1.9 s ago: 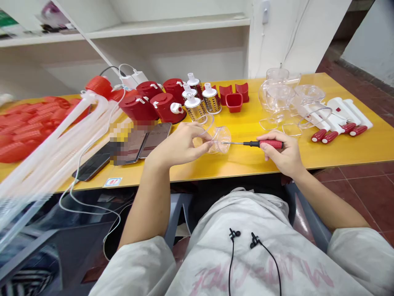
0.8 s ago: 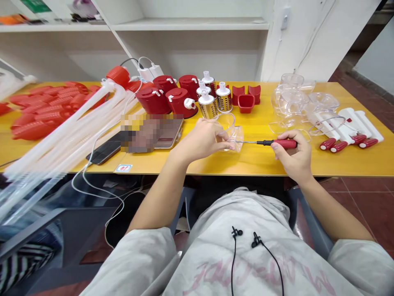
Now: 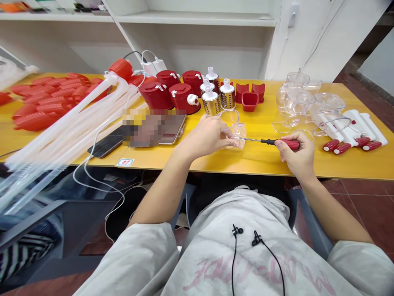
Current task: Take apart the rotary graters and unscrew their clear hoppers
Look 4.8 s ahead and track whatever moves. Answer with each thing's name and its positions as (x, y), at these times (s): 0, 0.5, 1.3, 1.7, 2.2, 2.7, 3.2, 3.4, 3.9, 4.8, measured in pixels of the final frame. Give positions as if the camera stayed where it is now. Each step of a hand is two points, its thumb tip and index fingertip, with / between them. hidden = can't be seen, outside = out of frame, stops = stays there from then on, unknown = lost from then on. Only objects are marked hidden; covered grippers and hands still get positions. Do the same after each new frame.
right hand: (272, 140)/(282, 143) (286, 137)/(281, 139) (284, 139)/(285, 135) (282, 139)/(285, 132) (280, 140)/(286, 132) (284, 139)/(285, 136) (282, 141)/(285, 135) (280, 145)/(288, 134) (290, 137)/(286, 134) (280, 141)/(287, 129)

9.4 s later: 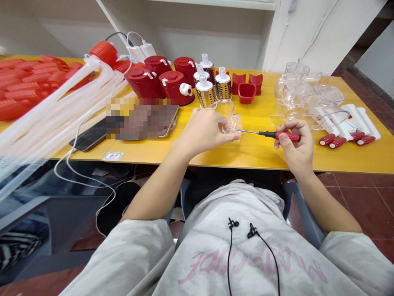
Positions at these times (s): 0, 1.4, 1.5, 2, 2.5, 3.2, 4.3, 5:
right hand: (277, 134)/(284, 129) (277, 134)/(283, 124) (279, 131)/(283, 125) (275, 139)/(290, 120) (277, 139)/(287, 127) (276, 137)/(283, 127) (277, 139)/(291, 121) (277, 140)/(287, 131)

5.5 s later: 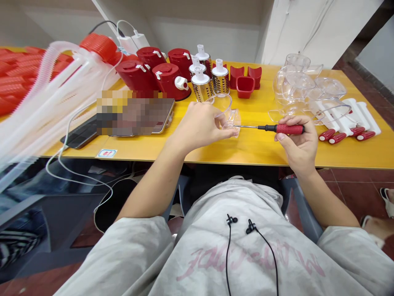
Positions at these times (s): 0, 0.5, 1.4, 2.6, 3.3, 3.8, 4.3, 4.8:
red and black screwdriver: (270, 128) (273, 126) (283, 124) (287, 125) (277, 125) (267, 128) (262, 131) (263, 131)
clear plastic grater hopper: (225, 118) (224, 117) (218, 123) (219, 119) (221, 122) (218, 127) (215, 126) (215, 126)
left hand: (236, 132)/(224, 132) (236, 131)/(224, 132) (239, 126)/(234, 110) (244, 63)/(243, 59) (230, 149)/(226, 131) (232, 153)/(233, 129) (234, 153)/(228, 116) (234, 149)/(230, 120)
right hand: (276, 136)/(286, 126) (279, 135)/(290, 125) (290, 135)/(305, 125) (297, 135)/(304, 127) (282, 131)/(291, 124) (274, 133)/(281, 127) (267, 131)/(269, 129) (264, 134)/(270, 131)

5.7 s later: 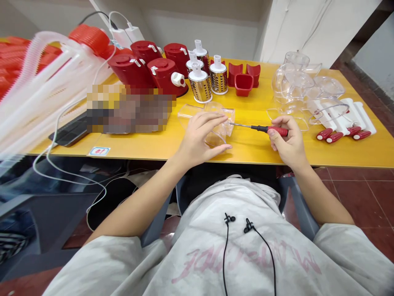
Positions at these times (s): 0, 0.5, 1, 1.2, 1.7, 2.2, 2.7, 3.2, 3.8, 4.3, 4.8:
right hand: (269, 128)/(271, 125) (269, 128)/(272, 126) (266, 131)/(272, 125) (270, 126)/(270, 125) (269, 127)/(268, 125) (267, 129)/(265, 127) (264, 133)/(265, 127) (258, 142)/(262, 128) (262, 138)/(257, 129) (262, 139)/(259, 134) (261, 141)/(259, 135)

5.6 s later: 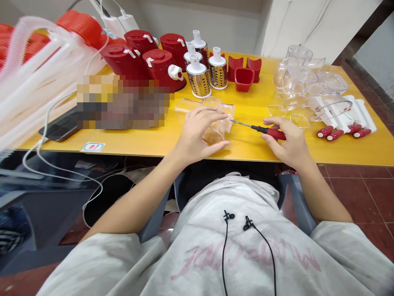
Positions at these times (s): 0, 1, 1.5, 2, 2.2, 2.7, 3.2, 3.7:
red and black screwdriver: (260, 129) (258, 132) (258, 131) (262, 133) (261, 133) (262, 133) (266, 133) (270, 132)
left hand: (229, 143)/(226, 118) (228, 142)/(226, 117) (229, 141)/(226, 117) (229, 142)/(227, 116) (231, 143)/(227, 117) (229, 139)/(228, 118) (239, 140)/(241, 114) (238, 126)/(242, 116)
right hand: (262, 137)/(260, 125) (264, 139)/(256, 130) (265, 139)/(257, 134) (267, 140)/(261, 134) (267, 142)/(261, 135) (267, 142)/(261, 135) (271, 141)/(264, 134) (275, 140)/(269, 134)

